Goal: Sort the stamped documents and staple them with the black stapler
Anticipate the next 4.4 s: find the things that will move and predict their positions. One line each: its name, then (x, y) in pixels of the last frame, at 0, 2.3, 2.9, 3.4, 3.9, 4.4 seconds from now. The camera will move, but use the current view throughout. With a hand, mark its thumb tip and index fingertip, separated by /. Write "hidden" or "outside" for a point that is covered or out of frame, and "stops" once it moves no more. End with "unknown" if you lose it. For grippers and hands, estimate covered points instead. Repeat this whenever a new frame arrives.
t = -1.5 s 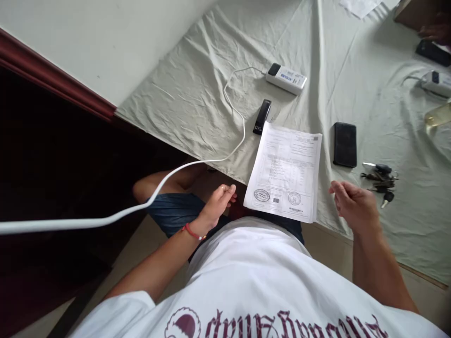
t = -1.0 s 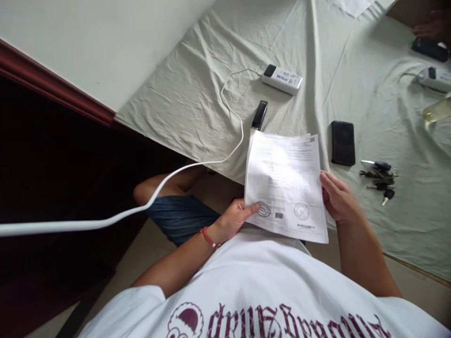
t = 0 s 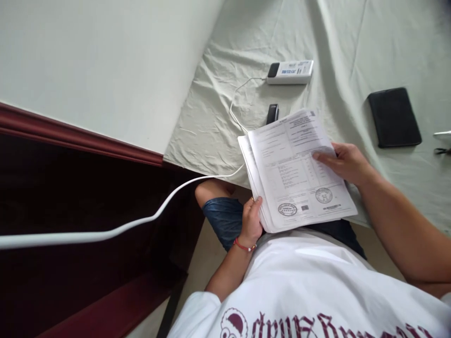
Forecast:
stack of stamped white documents: (296, 172) (300, 170) (304, 170) (305, 169) (310, 163) (299, 168)
left hand: (263, 196)/(267, 194) (264, 198)/(264, 195) (264, 198)/(265, 195) (259, 196)/(252, 197) (257, 195)/(263, 195) (266, 199)/(257, 205)
right hand: (313, 156)/(313, 158) (321, 150)/(325, 140) (326, 147)/(328, 145) (325, 148)/(328, 148) (331, 146)/(332, 143) (321, 153)/(319, 152)

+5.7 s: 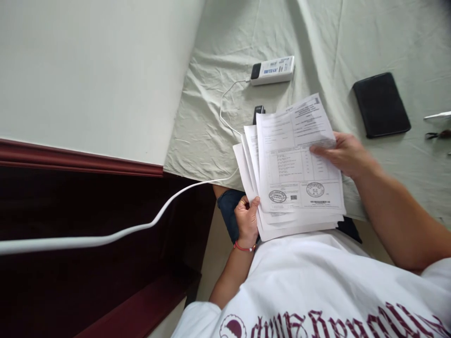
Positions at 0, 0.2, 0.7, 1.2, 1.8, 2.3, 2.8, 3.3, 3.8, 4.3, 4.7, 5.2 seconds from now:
stack of stamped white documents: (294, 168) (296, 169) (302, 157) (295, 170) (299, 161) (307, 151) (293, 170) (292, 178) (296, 171) (300, 163) (298, 163) (294, 173)
left hand: (257, 197)/(254, 202) (251, 195)/(250, 200) (249, 195)/(243, 198) (248, 196)/(255, 195) (252, 195)/(249, 197) (251, 195)/(249, 194) (251, 194)/(257, 195) stops
right hand: (309, 149)/(307, 145) (316, 146)/(314, 145) (323, 139)/(324, 128) (304, 153)/(305, 149) (325, 134)/(325, 133) (333, 129)/(341, 117) (308, 148)/(310, 141) (301, 160)/(301, 159) (323, 135)/(323, 142) (334, 124)/(335, 120) (330, 125)/(331, 122) (312, 141)/(313, 144)

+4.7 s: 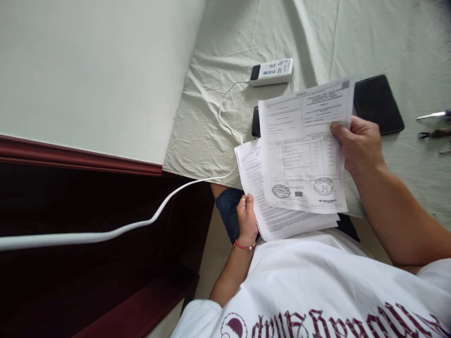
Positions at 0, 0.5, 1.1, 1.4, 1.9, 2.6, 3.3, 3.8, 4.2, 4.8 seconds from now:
stack of stamped white documents: (296, 161) (292, 172) (289, 182) (288, 182) (287, 184) (282, 173) (308, 86) (302, 123) (309, 150) (314, 132)
left hand: (251, 193)/(255, 195) (251, 192)/(255, 194) (249, 193)/(256, 194) (259, 195)/(261, 191) (265, 197)/(265, 191) (270, 200)/(268, 192) (264, 159)/(261, 152) (275, 176)/(261, 151) unknown
right hand: (327, 124)/(328, 121) (310, 140)/(311, 143) (298, 152)/(306, 159) (298, 152)/(306, 159) (294, 156)/(305, 163) (296, 158)/(291, 155) (338, 121)/(339, 88) (318, 156)/(314, 132) (319, 167)/(311, 150) (331, 172)/(315, 155)

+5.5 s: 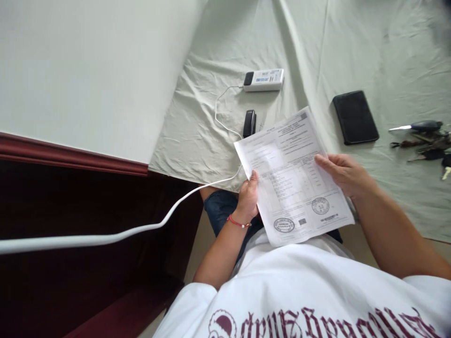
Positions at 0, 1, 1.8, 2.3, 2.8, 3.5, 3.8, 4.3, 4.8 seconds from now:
stack of stamped white documents: (291, 177) (300, 178) (292, 171) (284, 178) (286, 180) (286, 182) (285, 182) (288, 189) (279, 172)
black stapler: (249, 124) (249, 124) (249, 124) (249, 124) (253, 130) (252, 135) (247, 134) (233, 131) (233, 131)
left hand: (257, 167)/(266, 170) (235, 150)/(244, 157) (255, 161)/(251, 169) (256, 163)/(249, 170) (254, 163)/(247, 170) (255, 166)/(252, 174) (260, 165)/(251, 173) (262, 171)/(257, 182) (245, 166)/(247, 174)
right hand: (311, 159)/(308, 169) (318, 153)/(315, 160) (310, 152)/(309, 159) (279, 125)/(273, 127) (236, 119)/(241, 111) (242, 124)/(238, 116) (244, 123)/(238, 119) (265, 120)/(265, 126) (303, 129)/(306, 124)

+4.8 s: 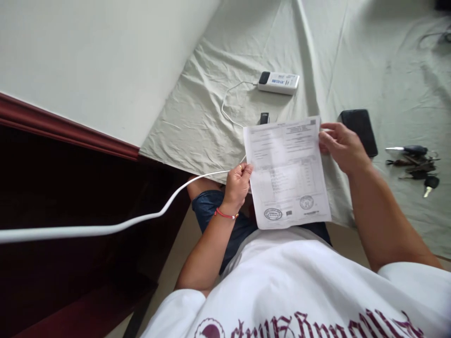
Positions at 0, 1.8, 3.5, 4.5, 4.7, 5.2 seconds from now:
stack of stamped white documents: (287, 174) (294, 163) (291, 164) (312, 152) (305, 155) (296, 164)
left hand: (256, 162)/(253, 171) (245, 156)/(247, 158) unknown
right hand: (315, 135)/(317, 131) (318, 138)/(317, 144) (311, 146)/(313, 145) (329, 139)/(338, 128) (328, 141)/(332, 131) (313, 144)/(314, 143)

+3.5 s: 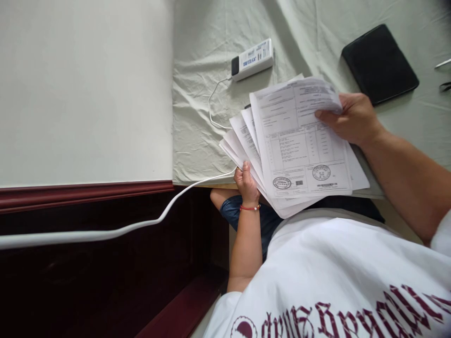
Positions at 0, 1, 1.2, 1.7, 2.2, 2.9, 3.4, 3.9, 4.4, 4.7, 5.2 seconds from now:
stack of stamped white documents: (296, 146) (309, 127) (302, 135) (297, 147) (297, 140) (299, 138) (300, 135) (299, 136) (300, 138) (296, 143) (296, 147)
right hand: (311, 117)/(314, 115) (326, 103)/(337, 80) (324, 107)/(330, 88) (309, 117)/(313, 113) (319, 106)/(323, 97) (324, 102)/(327, 97) (325, 100)/(329, 91) (325, 100)/(327, 90) (323, 101)/(325, 95) (318, 106)/(322, 100) (315, 114)/(314, 104)

